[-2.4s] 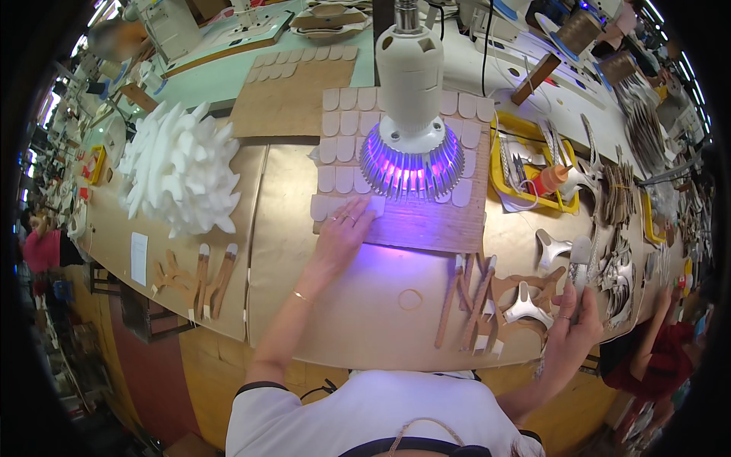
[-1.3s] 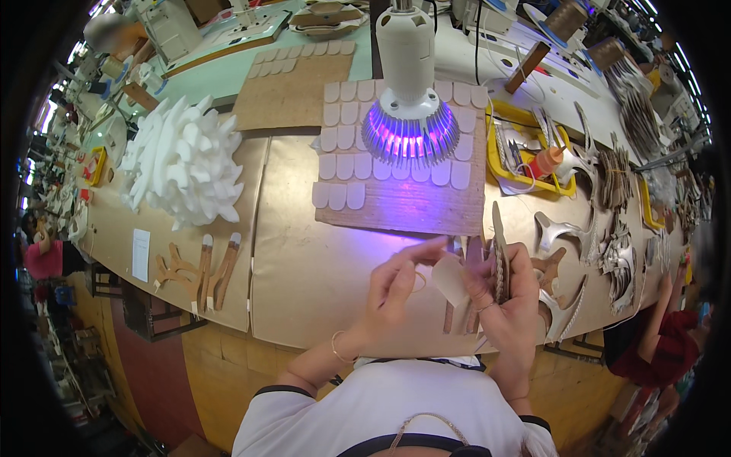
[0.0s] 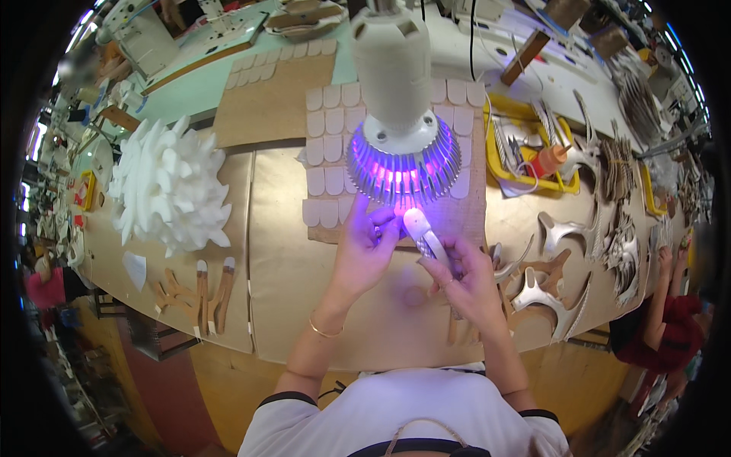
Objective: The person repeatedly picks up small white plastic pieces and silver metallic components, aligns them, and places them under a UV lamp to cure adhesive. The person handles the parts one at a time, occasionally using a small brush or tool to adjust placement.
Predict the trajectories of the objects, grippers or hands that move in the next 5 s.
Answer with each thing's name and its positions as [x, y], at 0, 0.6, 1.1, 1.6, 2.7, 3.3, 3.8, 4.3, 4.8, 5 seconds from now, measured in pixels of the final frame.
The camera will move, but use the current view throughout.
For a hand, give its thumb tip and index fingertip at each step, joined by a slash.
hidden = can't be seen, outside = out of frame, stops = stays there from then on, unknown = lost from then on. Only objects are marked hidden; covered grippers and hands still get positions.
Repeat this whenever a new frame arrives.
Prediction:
silver sandal strap piece: [433, 246] [426, 257] [422, 251] [417, 250] [419, 263] [420, 259] [419, 262] [418, 262] [422, 264] [425, 261]
small white rounded tab: [413, 221] hidden hidden [402, 230] [400, 241] [404, 237] [401, 244] [398, 241] [403, 241] [408, 237]
left hand: [396, 221]/[383, 189] [384, 230]/[369, 202] [388, 232]/[381, 215] [390, 233]/[379, 217] [398, 243]/[376, 210] [403, 260]/[381, 208] [395, 267]/[376, 211] [405, 248]/[398, 214] [413, 247]/[408, 221] [416, 243]/[413, 217]
right hand: [426, 261]/[430, 248] [414, 265]/[417, 252] [413, 261]/[417, 251] [420, 259]/[416, 253] [421, 271]/[419, 270] [423, 266]/[418, 265] [423, 273]/[422, 267] [419, 272]/[419, 267] [424, 277]/[420, 279] [428, 273]/[422, 277]

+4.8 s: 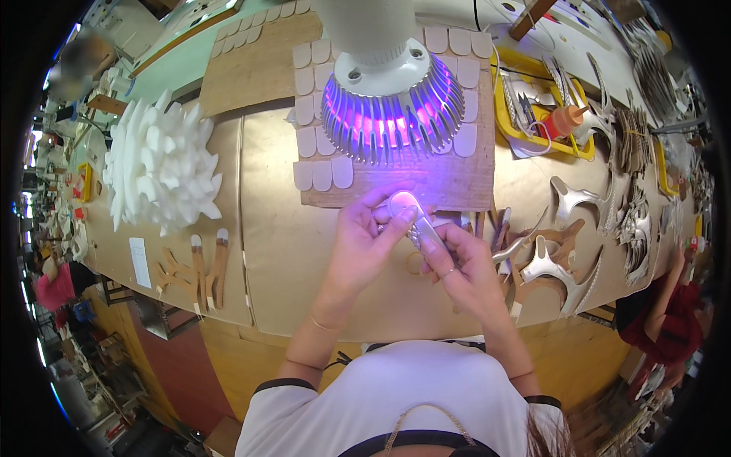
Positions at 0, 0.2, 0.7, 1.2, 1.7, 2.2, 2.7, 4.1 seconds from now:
silver sandal strap piece: [424, 230] [427, 227] [416, 238] [696, 202] [591, 113] hidden hidden hidden
small white rounded tab: [402, 205] [408, 200] [386, 194] hidden hidden hidden hidden hidden
silver sandal strap piece with tan back: [198, 273] [198, 273] [198, 273] [198, 273] [198, 273] [198, 273] [175, 268] [509, 261]
left hand: [412, 212]/[408, 182] [416, 207]/[413, 178] [380, 195]/[386, 166] [413, 262]/[409, 237] [429, 255]/[423, 237] [334, 246]/[322, 233] [185, 268]/[178, 268] [349, 192]/[340, 177]
right hand: [426, 245]/[422, 246] [430, 240]/[424, 245] [428, 263]/[435, 245] [689, 221]/[676, 207] [595, 114]/[603, 104] [619, 217]/[620, 208] [615, 221]/[614, 207] [508, 255]/[499, 250]

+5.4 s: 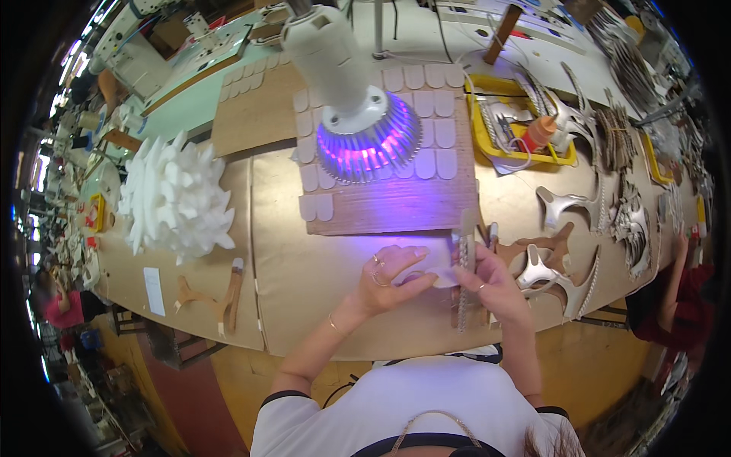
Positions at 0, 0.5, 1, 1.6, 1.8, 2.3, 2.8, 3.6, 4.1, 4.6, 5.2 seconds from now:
silver sandal strap piece with tan back: [464, 268] [474, 235] [633, 320] [435, 246] [423, 240] [415, 235] [410, 232] [411, 231] [413, 234] stops
small white rounded tab: [436, 272] [442, 246] [390, 218] [402, 226] [397, 210] [395, 205] [392, 205] [392, 204] [394, 208] stops
left hand: [419, 273]/[429, 272] [434, 249]/[431, 230] [386, 222]/[380, 197] [395, 226]/[375, 191] [396, 223]/[376, 185] [391, 221]/[367, 182] [387, 223]/[365, 184] [385, 222]/[362, 185] [386, 223]/[359, 191] stops
right hand: [456, 270]/[454, 258] [453, 247]/[461, 227] [652, 301]/[657, 267] [427, 257]/[420, 255] [416, 258]/[412, 255] [409, 252]/[409, 249] [412, 244]/[408, 247] [414, 242]/[410, 241] [418, 246]/[414, 244] [419, 245]/[418, 249] [421, 244]/[419, 250]

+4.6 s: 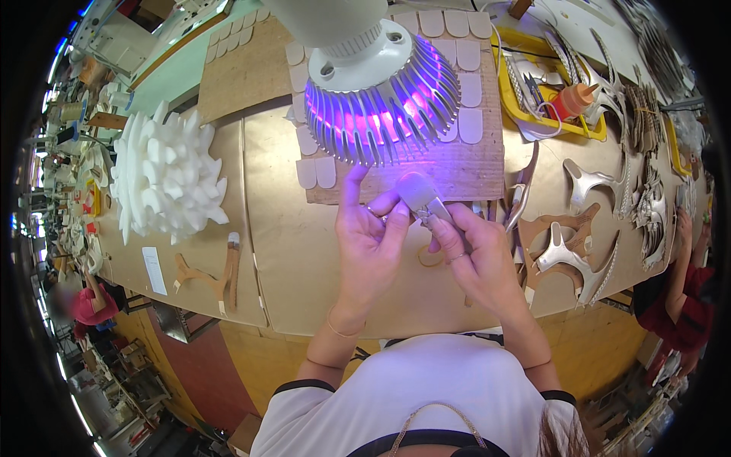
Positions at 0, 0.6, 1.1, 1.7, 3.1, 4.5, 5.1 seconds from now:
small white rounded tab: [415, 186] [415, 187] [413, 194] [406, 180] [414, 174] [425, 174] [440, 185]
left hand: [406, 202]/[372, 156] [403, 204]/[370, 156] [415, 204]/[376, 162] [409, 190]/[390, 160] [421, 182]/[399, 158] [416, 201]/[391, 152] [424, 207]/[404, 164]
right hand: [437, 223]/[435, 227] [439, 223]/[436, 227] [439, 226]/[434, 228] [437, 225]/[431, 223] [435, 215]/[434, 231] [446, 208]/[437, 221] [454, 209]/[448, 231]

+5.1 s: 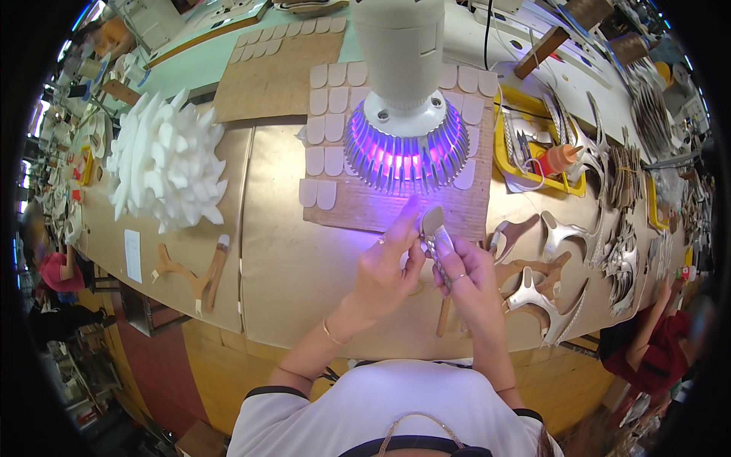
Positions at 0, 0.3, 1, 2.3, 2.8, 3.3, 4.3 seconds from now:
silver sandal strap piece with tan back: [434, 244] [439, 243] [434, 233] [423, 227] [420, 230] [529, 250] [604, 170]
small white rounded tab: [432, 221] [431, 214] [423, 208] hidden [408, 207] hidden hidden
left hand: [414, 238]/[405, 198] [421, 242]/[393, 183] [408, 233]/[412, 189] [410, 202]/[419, 207] [406, 206]/[412, 202] [394, 229]/[398, 210] [398, 274]/[397, 261]

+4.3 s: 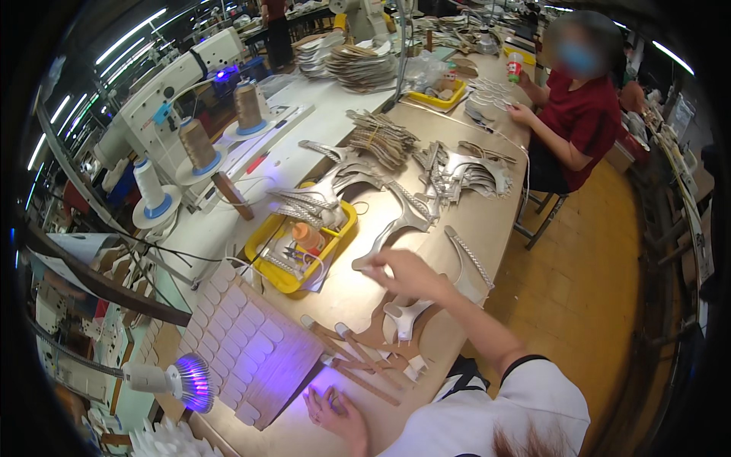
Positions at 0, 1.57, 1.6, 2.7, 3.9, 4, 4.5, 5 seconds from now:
left hand: [341, 397]/[332, 392] [524, 418]/[544, 408] [526, 420]/[543, 412] outside/[445, 443] [387, 408]/[368, 394] [384, 409]/[362, 395] outside outside
right hand: [366, 276]/[370, 266] [355, 374]/[350, 351] [355, 374]/[350, 352] [365, 366]/[365, 360] [415, 313]/[414, 302] [415, 315]/[413, 304] [363, 356]/[356, 348] [343, 371]/[335, 360]

